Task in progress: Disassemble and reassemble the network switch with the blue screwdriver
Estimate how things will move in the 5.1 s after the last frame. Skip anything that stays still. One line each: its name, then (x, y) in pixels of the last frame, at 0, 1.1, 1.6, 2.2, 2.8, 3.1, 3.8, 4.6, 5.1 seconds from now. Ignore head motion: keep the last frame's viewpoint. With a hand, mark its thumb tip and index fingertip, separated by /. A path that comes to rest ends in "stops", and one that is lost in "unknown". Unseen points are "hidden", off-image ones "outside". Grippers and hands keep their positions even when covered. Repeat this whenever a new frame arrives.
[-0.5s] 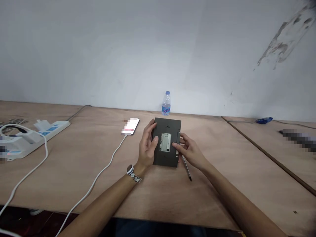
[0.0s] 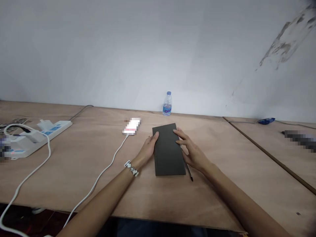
dark gray metal switch cover: (168, 149) (198, 130) (159, 119) (161, 131) (160, 128) stops
blue-handled screwdriver: (187, 166) (187, 166) (187, 166) (187, 166) (192, 149) (189, 130) (165, 118) (166, 119) (168, 120)
right hand: (180, 148)/(177, 142) (201, 127)/(200, 133) (165, 128)/(166, 127) (169, 135)/(169, 133) (187, 146)/(192, 151) (184, 130)/(188, 133) (163, 125)/(161, 123) (164, 120)/(168, 121) (165, 119)/(170, 123)

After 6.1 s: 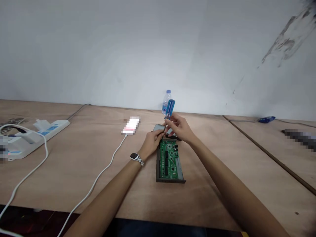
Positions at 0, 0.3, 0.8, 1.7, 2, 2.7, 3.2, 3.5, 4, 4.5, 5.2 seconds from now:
blue-handled screwdriver: (167, 120) (167, 118) (167, 120) (166, 119) (166, 120) (166, 119) (166, 120) (165, 119) (167, 120) (165, 119) (189, 126)
left hand: (164, 133)/(168, 132) (164, 133)/(167, 133) (165, 133)/(166, 133) (165, 134)/(166, 135) (164, 134)/(167, 133) (164, 134)/(166, 134) (164, 134)/(166, 134) (164, 134)/(164, 135) (164, 135)/(164, 135) (164, 135)/(164, 134) (160, 142)/(161, 140)
right hand: (165, 120)/(165, 120) (164, 122)/(163, 119) (163, 124)/(164, 127) (161, 124)/(163, 125) (162, 124)/(164, 127) (162, 125)/(161, 129) (162, 125)/(162, 129) (160, 127)/(163, 127) (162, 127)/(164, 127) (162, 128)/(163, 128) (178, 130)/(180, 131)

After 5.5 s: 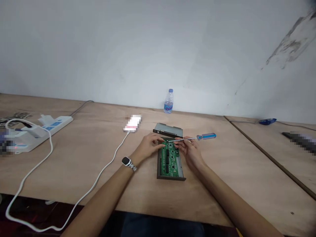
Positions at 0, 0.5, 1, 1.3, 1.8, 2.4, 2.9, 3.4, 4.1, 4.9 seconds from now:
blue-handled screwdriver: (193, 138) (189, 140) (189, 140) (189, 141) (190, 140) (189, 140) (202, 135) (186, 120) (172, 118) (173, 119)
left hand: (166, 145)/(165, 142) (165, 142)/(166, 142) (166, 139)/(168, 137) (166, 138)/(166, 137) (157, 131)/(158, 131) (155, 135)/(156, 136) (174, 136)/(175, 137) (170, 134)/(172, 133) (170, 135)/(170, 134) (170, 135)/(171, 135)
right hand: (184, 138)/(186, 138) (181, 139)/(182, 141) (182, 137)/(181, 141) (182, 137)/(181, 142) (184, 137)/(184, 140) (182, 138)/(182, 144) (191, 134)/(193, 135) (178, 122)/(179, 124) (167, 122)/(166, 125) (167, 124)/(167, 125)

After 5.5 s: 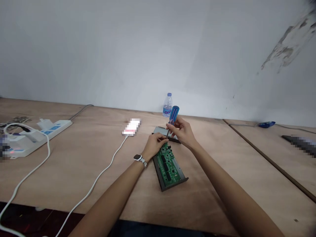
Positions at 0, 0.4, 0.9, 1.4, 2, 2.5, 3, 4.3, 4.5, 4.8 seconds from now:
blue-handled screwdriver: (171, 124) (170, 124) (170, 124) (170, 123) (171, 123) (170, 122) (168, 122) (192, 137) (189, 140) (191, 141)
left hand: (169, 139)/(168, 140) (169, 138)/(171, 137) (170, 137)/(169, 139) (169, 137)/(171, 138) (168, 138)/(169, 138) (168, 138)/(168, 138) (168, 138)/(167, 139) (165, 148)/(165, 147) (165, 147)/(165, 148) (165, 147)/(165, 145)
right hand: (168, 124)/(170, 125) (167, 125)/(169, 125) (166, 126)/(169, 126) (167, 127)/(166, 129) (166, 129)/(167, 130) (166, 130)/(166, 129) (166, 131)/(166, 129) (184, 136)/(183, 139) (183, 139)/(182, 141) (184, 139)/(183, 141)

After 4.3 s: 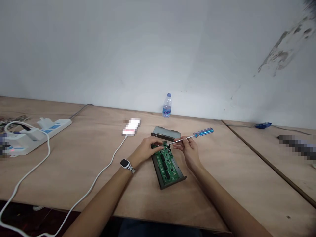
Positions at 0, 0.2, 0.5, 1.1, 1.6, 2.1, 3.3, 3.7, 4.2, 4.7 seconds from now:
blue-handled screwdriver: (190, 136) (188, 139) (189, 140) (193, 140) (196, 139) (193, 139) (198, 134) (175, 121) (167, 122) (166, 122)
left hand: (164, 147)/(164, 146) (164, 147)/(164, 147) (164, 146)/(164, 144) (165, 148)/(166, 147) (163, 146)/(163, 147) (155, 137)/(155, 139) (160, 143)/(164, 144) (166, 137)/(170, 135) (165, 137)/(166, 137) (165, 138)/(165, 138)
right hand: (183, 136)/(182, 139) (181, 138)/(181, 140) (182, 138)/(182, 141) (185, 137)/(185, 141) (188, 137)/(187, 140) (185, 137)/(185, 141) (189, 134)/(189, 136) (168, 128)/(170, 128) (162, 128)/(161, 128) (162, 128)/(160, 126)

